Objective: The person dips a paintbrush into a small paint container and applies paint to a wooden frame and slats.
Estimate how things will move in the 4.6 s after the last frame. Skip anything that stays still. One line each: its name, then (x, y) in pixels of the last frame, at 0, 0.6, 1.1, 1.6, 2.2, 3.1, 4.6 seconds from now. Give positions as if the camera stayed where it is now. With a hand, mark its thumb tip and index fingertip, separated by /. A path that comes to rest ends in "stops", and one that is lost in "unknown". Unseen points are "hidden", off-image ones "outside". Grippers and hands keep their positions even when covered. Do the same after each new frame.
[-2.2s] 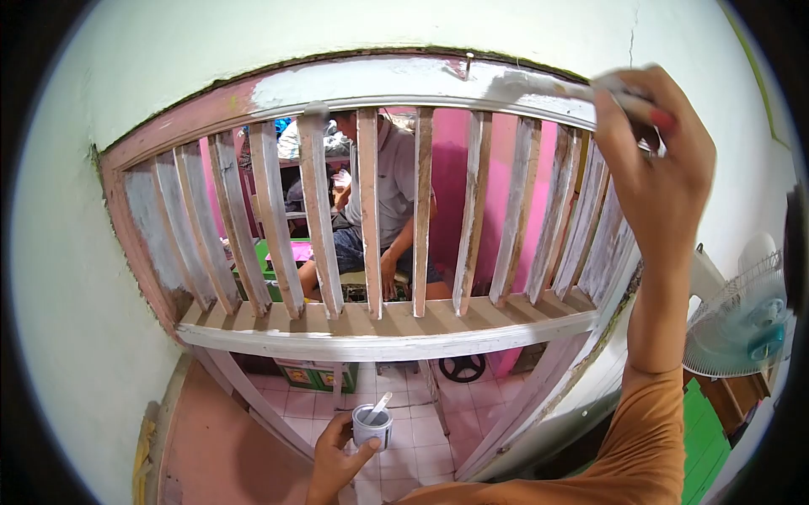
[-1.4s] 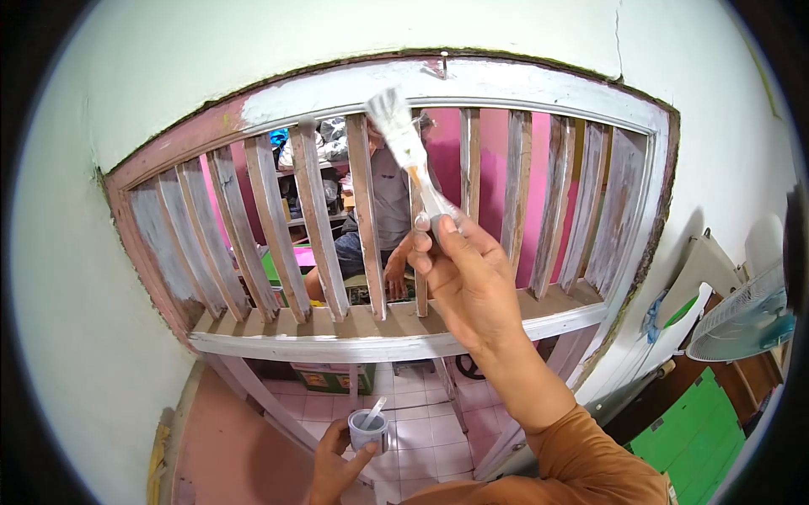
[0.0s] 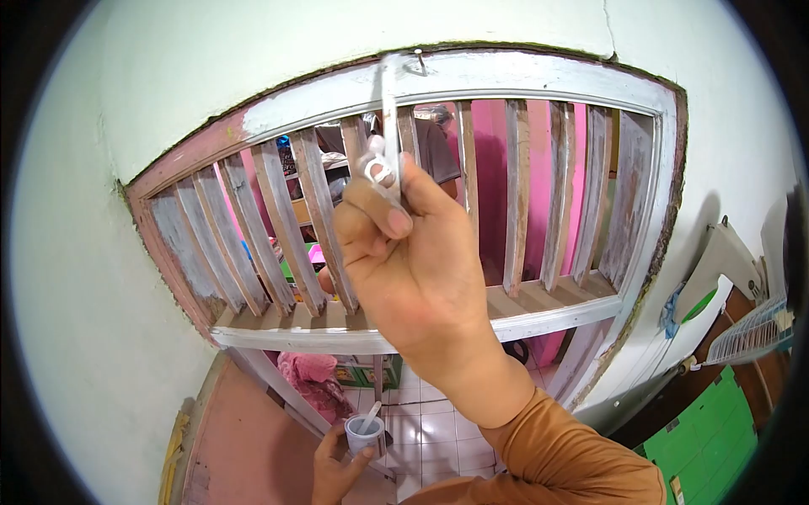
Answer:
paint-covered paintbrush: (389, 120) (389, 128) (420, 136) (455, 126) (299, 275) (325, 428) (314, 406)
small paint can with stir stick: (364, 434) (364, 437) (368, 435) (371, 437) (336, 433) (317, 448) (301, 440)
left hand: (368, 447)/(352, 423) (368, 449)/(352, 430) (372, 447)/(356, 427) (376, 450)/(360, 427) (350, 447)/(325, 422) (337, 462)/(301, 435) (320, 455)/(286, 432)
right hand: (404, 157)/(388, 166) (388, 160)/(392, 164) (417, 170)/(427, 185) (464, 167)/(462, 173) (337, 286)/(321, 305) (358, 420)/(329, 415) (328, 391)/(319, 385)

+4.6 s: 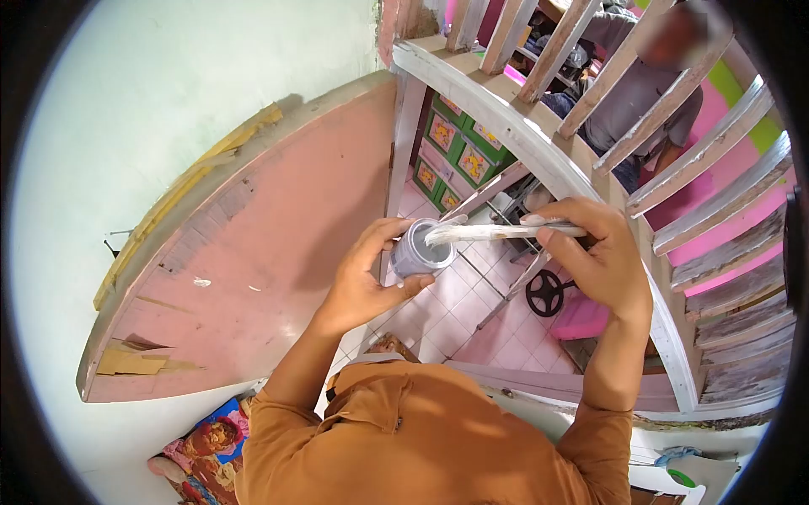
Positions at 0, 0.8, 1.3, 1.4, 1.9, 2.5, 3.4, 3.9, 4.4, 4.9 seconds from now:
paint-covered paintbrush: (503, 232) (670, 58) hidden hidden hidden hidden hidden hidden hidden hidden
small paint can with stir stick: (423, 247) (488, 165) (468, 257) (468, 270) (479, 278) (478, 285) (465, 289) (471, 289) (478, 288) (445, 287)
left hand: (429, 281)/(414, 223) (494, 204)/(476, 140) (469, 291)/(463, 233) (470, 300)/(466, 245) (480, 306)/(477, 257) (478, 313)/(478, 263) (466, 315)/(465, 268) unknown
right hand: (544, 237)/(536, 218) (713, 106)/(699, 93) unknown

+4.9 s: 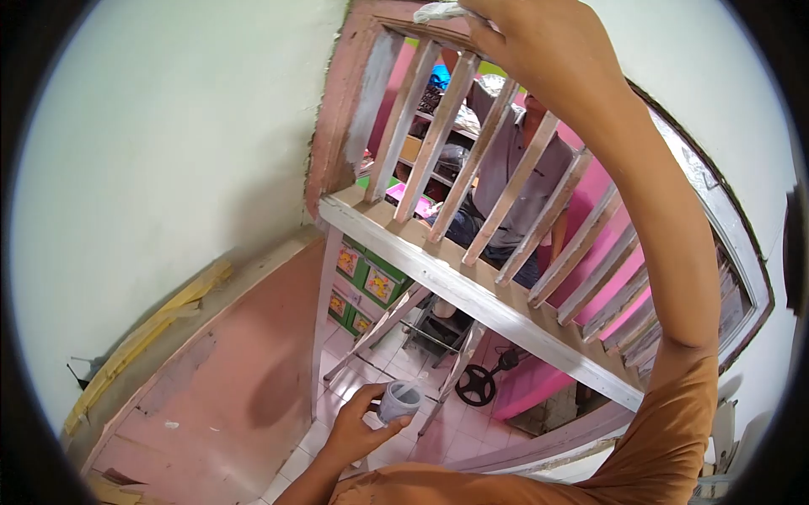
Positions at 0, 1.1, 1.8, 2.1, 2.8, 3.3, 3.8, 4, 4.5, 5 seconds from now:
paint-covered paintbrush: (453, 10) (449, 20) (524, 47) (484, 20) (605, 77) (595, 89) (611, 116) (508, 71) (518, 66) (593, 111)
small paint can with stir stick: (399, 404) (402, 405) (409, 403) (403, 405) (426, 407) (428, 408) (418, 407) (416, 410) (423, 411) (429, 413)
left hand: (410, 422)/(395, 388) (411, 424)/(396, 391) (416, 421)/(402, 388) (411, 424)/(397, 389) (431, 426)/(422, 392) (433, 428)/(423, 394) (424, 426)/(412, 393) (424, 428)/(410, 395) unknown
right hand: (490, 22)/(501, 20) (475, 28)/(492, 27) (558, 71)/(569, 81) (501, 27)/(523, 39) (629, 94)/(632, 79) (629, 117)/(622, 88) (638, 157)/(637, 126) (533, 107)/(527, 74) (530, 97)/(536, 77) (603, 146)/(608, 123)

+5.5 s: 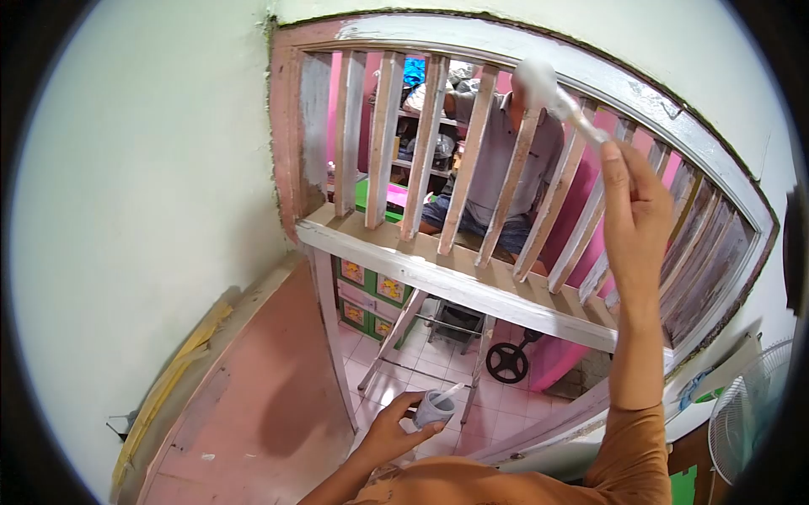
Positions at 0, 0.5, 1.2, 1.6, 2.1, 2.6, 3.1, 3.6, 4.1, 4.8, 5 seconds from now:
paint-covered paintbrush: (575, 116) (384, 74) (514, 101) (496, 92) (568, 141) (606, 137) (596, 130) (710, 225) (676, 198) (700, 211) (672, 199)
small paint can with stir stick: (434, 410) (403, 418) (412, 417) (417, 416) (436, 412) (443, 412) (459, 413) (479, 412) (490, 418) (504, 421) (511, 424)
left hand: (442, 428)/(431, 396) (413, 433)/(395, 405) (421, 433)/(404, 405) (426, 431)/(408, 402) (442, 428)/(427, 398) (447, 430)/(436, 400) (463, 428)/(453, 399) (481, 429)/(476, 401) (490, 434)/(488, 407) (502, 436)/(506, 409) (510, 439)/(514, 413)
right hand: (607, 150)/(594, 149) (403, 87)/(401, 99) (523, 135)/(504, 135) (512, 117)/(491, 122) (584, 184)/(563, 177) (609, 168)/(589, 167) (607, 155)/(587, 158) (709, 253)/(700, 264) (683, 224)/(674, 233) (694, 218)/(684, 213) (676, 220)/(655, 215)

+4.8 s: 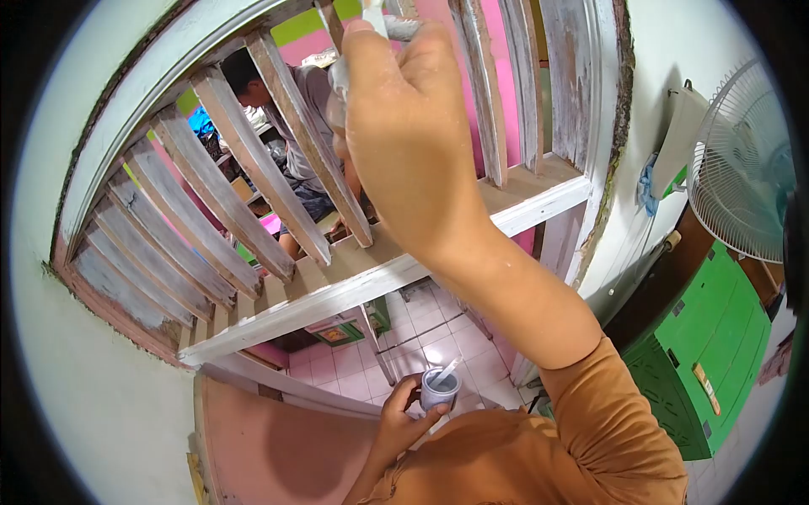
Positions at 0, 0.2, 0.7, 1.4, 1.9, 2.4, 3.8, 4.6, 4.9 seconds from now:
paint-covered paintbrush: (374, 15) (308, 60) (414, 16) (526, 15) (548, 15) (612, 19) (540, 7) (599, 15) outside
small paint can with stir stick: (439, 390) (450, 387) (460, 382) (457, 368) (459, 368) (464, 368) (464, 364) (465, 367) (458, 372)
left hand: (448, 405)/(433, 377) (459, 403)/(445, 374) (466, 400)/(454, 369) (463, 387)/(452, 356) (464, 383)/(452, 353) (469, 384)/(459, 354) (470, 381)/(459, 352) (471, 381)/(461, 351) (464, 388)/(453, 358)
right hand: (360, 36)/(359, 47) (329, 77)/(325, 96) (400, 42)/(413, 32) (543, 21)/(545, 2) (562, 30)/outside (615, 30)/(612, 4) (545, 35)/(550, 1) (611, 32)/(607, 30) (490, 13)/(476, 17)

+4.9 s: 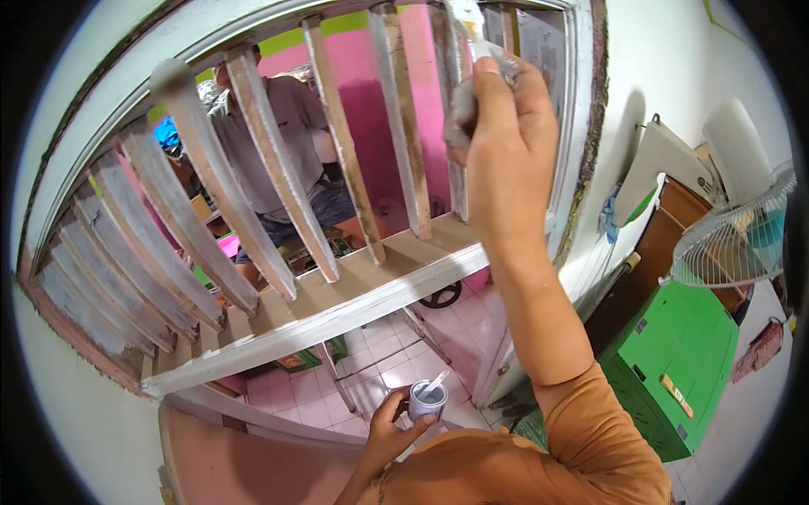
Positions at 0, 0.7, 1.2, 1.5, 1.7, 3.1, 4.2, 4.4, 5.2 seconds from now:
paint-covered paintbrush: (474, 35) (374, 33) (488, 32) (323, 54) (454, 25) (500, 361) (449, 361) (463, 357) (475, 348)
small paint can with stir stick: (427, 401) (417, 414) (421, 412) (420, 410) (419, 411) (434, 370) (438, 373) (446, 369) (457, 366)
left hand: (435, 417)/(421, 389) (427, 426)/(410, 399) (431, 425)/(415, 399) (430, 424)/(413, 398) (429, 424)/(411, 399) (438, 389)/(424, 353) (443, 390)/(430, 352) (448, 387)/(439, 351) (462, 383)/(451, 350)
right hand: (486, 57)/(469, 58) (422, 43)/(404, 67) (500, 52)/(485, 58) (346, 71)/(336, 87) (486, 42)/(480, 69) (542, 368)/(521, 349) (470, 373)/(460, 364) (478, 363)/(470, 355) (475, 344)/(476, 345)

